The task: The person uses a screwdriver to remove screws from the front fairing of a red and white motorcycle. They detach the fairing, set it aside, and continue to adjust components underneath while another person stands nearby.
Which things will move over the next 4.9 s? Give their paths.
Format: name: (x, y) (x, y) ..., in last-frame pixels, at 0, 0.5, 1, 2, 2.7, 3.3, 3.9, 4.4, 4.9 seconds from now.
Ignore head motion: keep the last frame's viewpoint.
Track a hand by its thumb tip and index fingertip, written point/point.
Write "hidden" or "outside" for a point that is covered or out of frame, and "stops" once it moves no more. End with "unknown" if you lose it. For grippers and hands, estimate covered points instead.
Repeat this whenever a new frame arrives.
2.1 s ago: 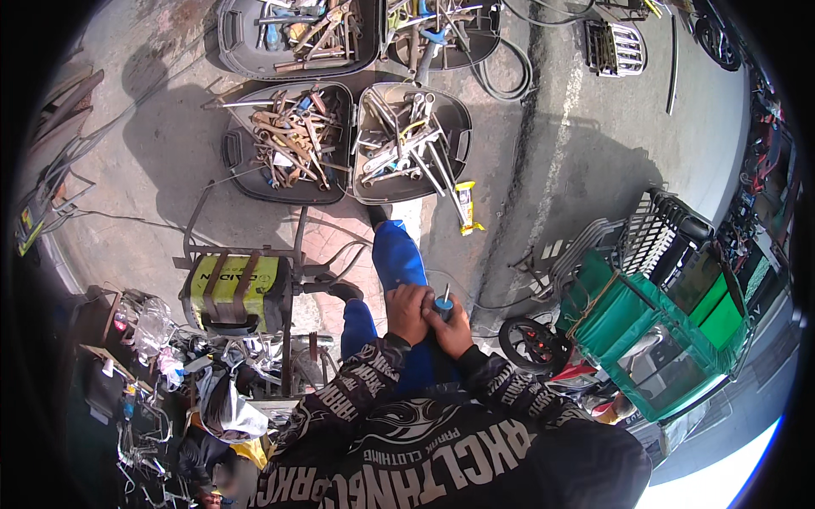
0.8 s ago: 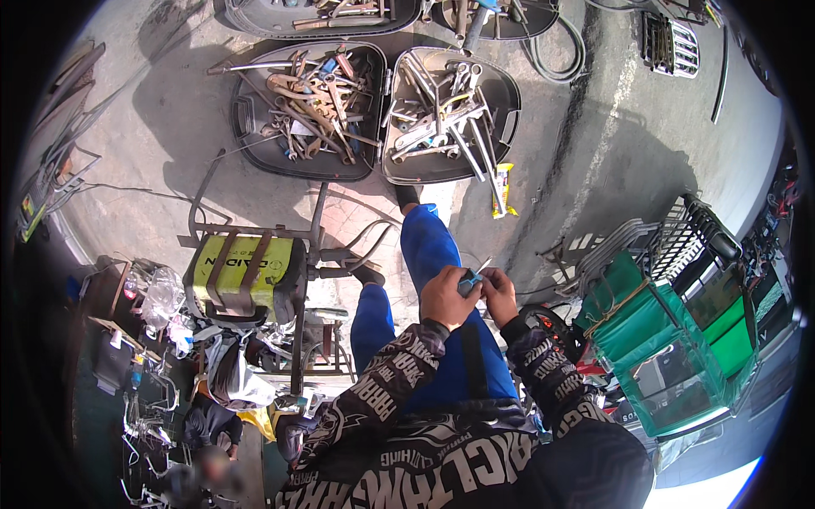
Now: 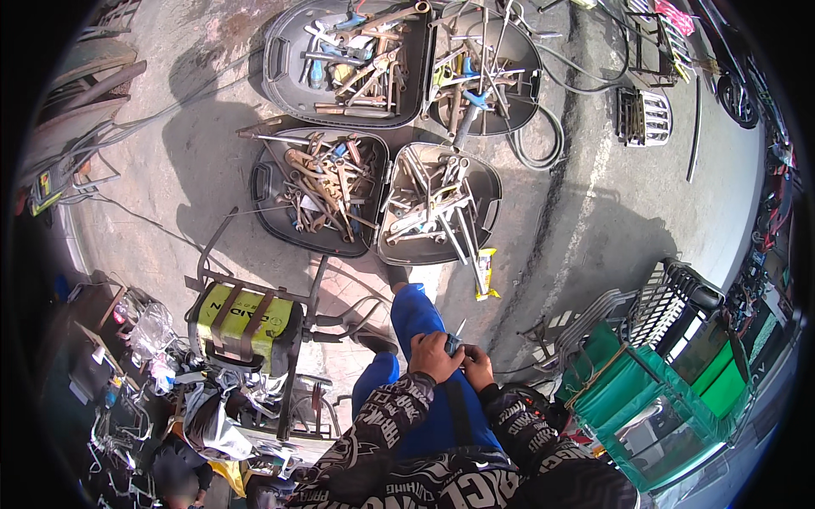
blue and black screwdriver: (453, 342) (444, 359) (348, 420) (608, 247) (612, 239) (596, 235) (602, 364) (606, 399) (571, 458)
blue T-handle socket wrench: (480, 89) (480, 89) (480, 89) (480, 89) (482, 97) (551, 265) (585, 445) (602, 434) (566, 473)
left hand: (461, 346)/(447, 343) (448, 366)/(439, 358) (359, 425)/(355, 424) (621, 258)/(609, 268) (478, 136)/(461, 130) (546, 262)/(547, 273) (588, 416)/(576, 415) (586, 438)/(579, 433) (570, 432)/(565, 431)
right hand: (461, 354)/(462, 345) (477, 374)/(475, 370) (519, 381)/(518, 375) (610, 235)/(601, 246) (613, 239)/(608, 247) (593, 242)/(592, 234) (599, 374)/(585, 371) (597, 412)/(583, 410) (559, 471)/(553, 467)

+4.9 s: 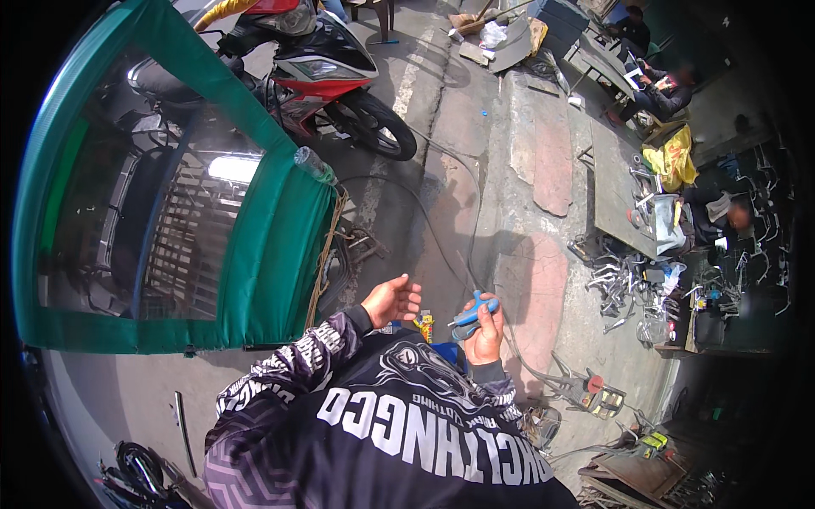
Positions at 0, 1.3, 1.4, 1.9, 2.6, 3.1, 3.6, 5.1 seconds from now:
blue and black screwdriver: (463, 332) (439, 79) (425, 69) (384, 58) (391, 54) (395, 51) hidden (424, 29)
blue T-handle socket wrench: (475, 299) (510, 39) (493, 29) outside outside outside outside outside
left hand: (406, 274)/(420, 289) (442, 78)/(442, 83) (430, 69)/(430, 74) (388, 56)/(389, 59) (406, 65)/(408, 74) (384, 51)/(380, 56) (456, 31)/(455, 34) (408, 31)/(412, 36)
right hand: (485, 306)/(483, 296) (504, 55)/(509, 55) (490, 46)/(495, 45) (427, 9)/(425, 10) outside outside outside (366, 8)/(365, 11)

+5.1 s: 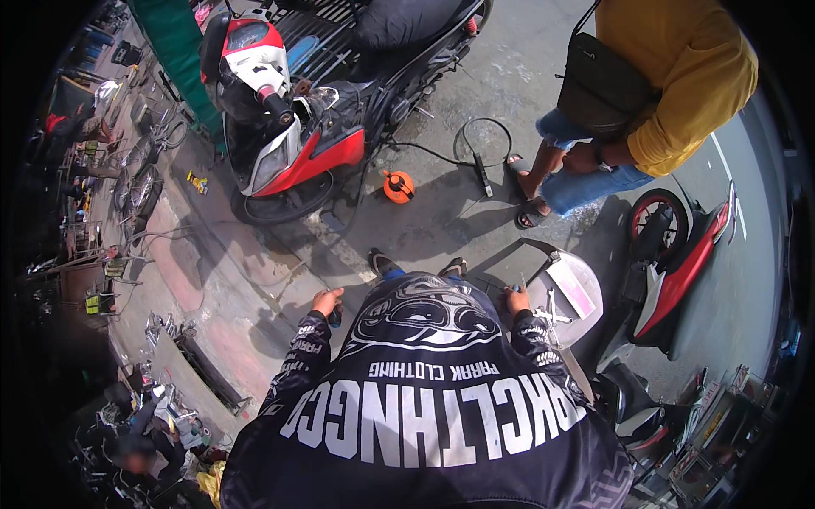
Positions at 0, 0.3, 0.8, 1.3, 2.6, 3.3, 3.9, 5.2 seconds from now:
blue and black screwdriver: (335, 314) (352, 327) (356, 288) (349, 174) (347, 170) (350, 167) (351, 168) (347, 175)
blue T-handle socket wrench: (512, 289) (499, 260) (485, 181) (356, 155) (353, 153) stops
left hand: (340, 289)/(338, 293) (350, 296)/(355, 308) (363, 264)/(364, 267) (348, 148)/(349, 151) (348, 144)/(351, 152) (355, 146)/(356, 151) stops
right hand: (504, 287)/(507, 287) (500, 261)/(503, 262) (491, 190)/(487, 184) (366, 166)/(364, 160) (363, 166)/(360, 164) (372, 157)/(366, 157) (377, 149)/(369, 150) (369, 161)/(364, 153)

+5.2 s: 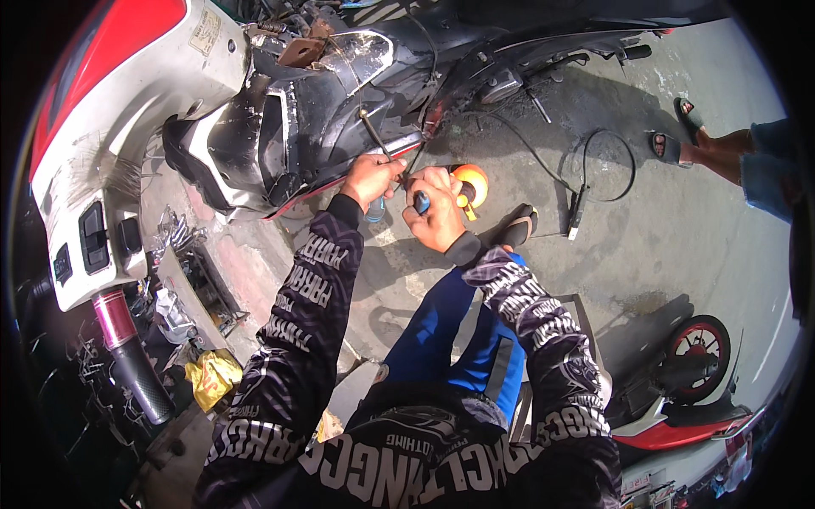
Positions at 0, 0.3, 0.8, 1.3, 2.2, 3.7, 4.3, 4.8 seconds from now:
blue and black screwdriver: (376, 210) (382, 206) (374, 209) (387, 206) (364, 190) (387, 217) (285, 180) (270, 225)
blue T-handle socket wrench: (397, 169) (400, 169) (398, 169) (405, 164) (400, 173) (398, 171) (398, 178) (393, 201)
left hand: (403, 163)/(404, 169) (404, 163)/(409, 168) (407, 163)/(404, 171) (409, 162)/(409, 168) (353, 131)/(368, 151) (412, 168)/(413, 171) (304, 174)/(270, 137) (277, 167)/(265, 149)
right hand: (414, 209)/(409, 197) (423, 211)/(425, 184) (413, 207)/(412, 189) (429, 203)/(436, 184) (426, 205)/(418, 182) (423, 195)/(411, 206) (382, 117)/(380, 104) (340, 76)/(341, 82)

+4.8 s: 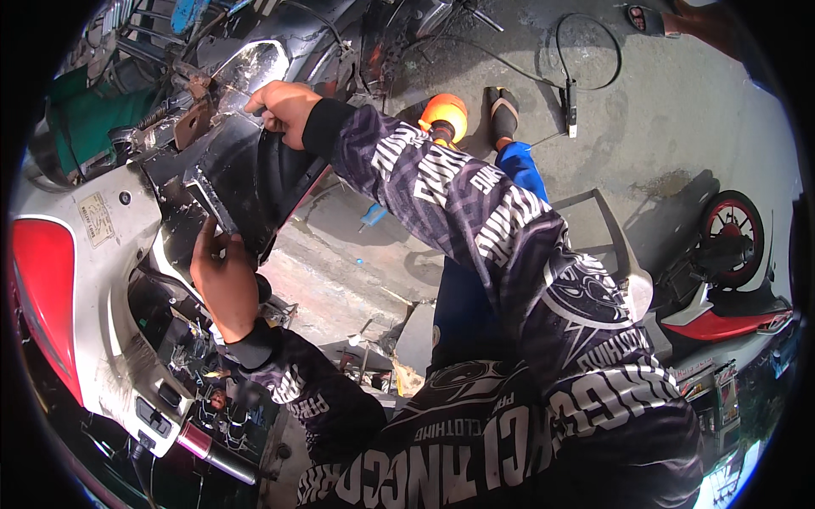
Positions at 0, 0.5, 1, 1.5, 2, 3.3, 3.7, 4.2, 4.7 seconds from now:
blue and black screwdriver: (259, 286) (254, 297) (274, 288) (268, 286) (272, 290) hidden hidden (122, 162) (127, 194)
red and white motorcycle with green sidecar: (197, 159) (197, 159) (197, 159) (197, 159) (197, 159) (144, 145) (150, 177) (226, 198) (252, 216)
left hand: (236, 238)/(218, 223) (224, 252)/(202, 231) (249, 245)/(223, 224) (239, 236)/(235, 223) (252, 244)/(242, 236) (271, 463)/(276, 449) (256, 446)/(282, 435) (316, 431)/(356, 427) (337, 455)/(382, 455)
right hand: (245, 107)/(251, 110) (286, 137)/(275, 134) (264, 95)/(264, 100) (259, 107)/(261, 108) (267, 104)/(273, 107) unknown

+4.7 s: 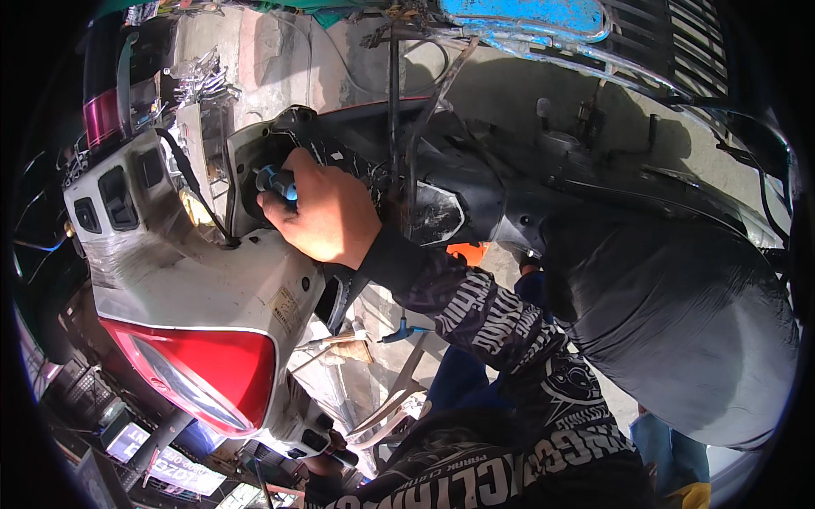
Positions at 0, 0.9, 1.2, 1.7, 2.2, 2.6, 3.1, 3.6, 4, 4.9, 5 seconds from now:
blue and black screwdriver: (281, 183) (350, 115) (341, 110) (316, 103) (345, 53) (318, 71) (317, 78) (390, 117) (578, 225) (563, 206) (559, 210)
red and white motorcycle with green sidecar: (337, 255) (342, 264) (343, 267) (347, 259) (344, 267) (328, 273) (329, 278) (353, 237) (325, 253) (325, 259) (325, 251)
left hand: (298, 434)/(323, 445) (301, 424)/(325, 436) (304, 427)/(327, 438) (312, 442)/(334, 450) (311, 444)/(332, 452) (317, 434)/(337, 442) (320, 440)/(340, 445) (325, 417)/(344, 418) (343, 427)/(361, 415) (381, 412)/(371, 407) (388, 416)/(375, 408)
right hand: (273, 199)/(296, 176) (333, 114)/(348, 128) (328, 117)/(347, 123) (314, 116)/(328, 111) (373, 35)/(353, 32) (348, 59)/(340, 50) (348, 64)/(342, 56) (395, 129)/(394, 103) (579, 241)/(577, 209) (574, 217)/(563, 178) (563, 226)/(554, 194)

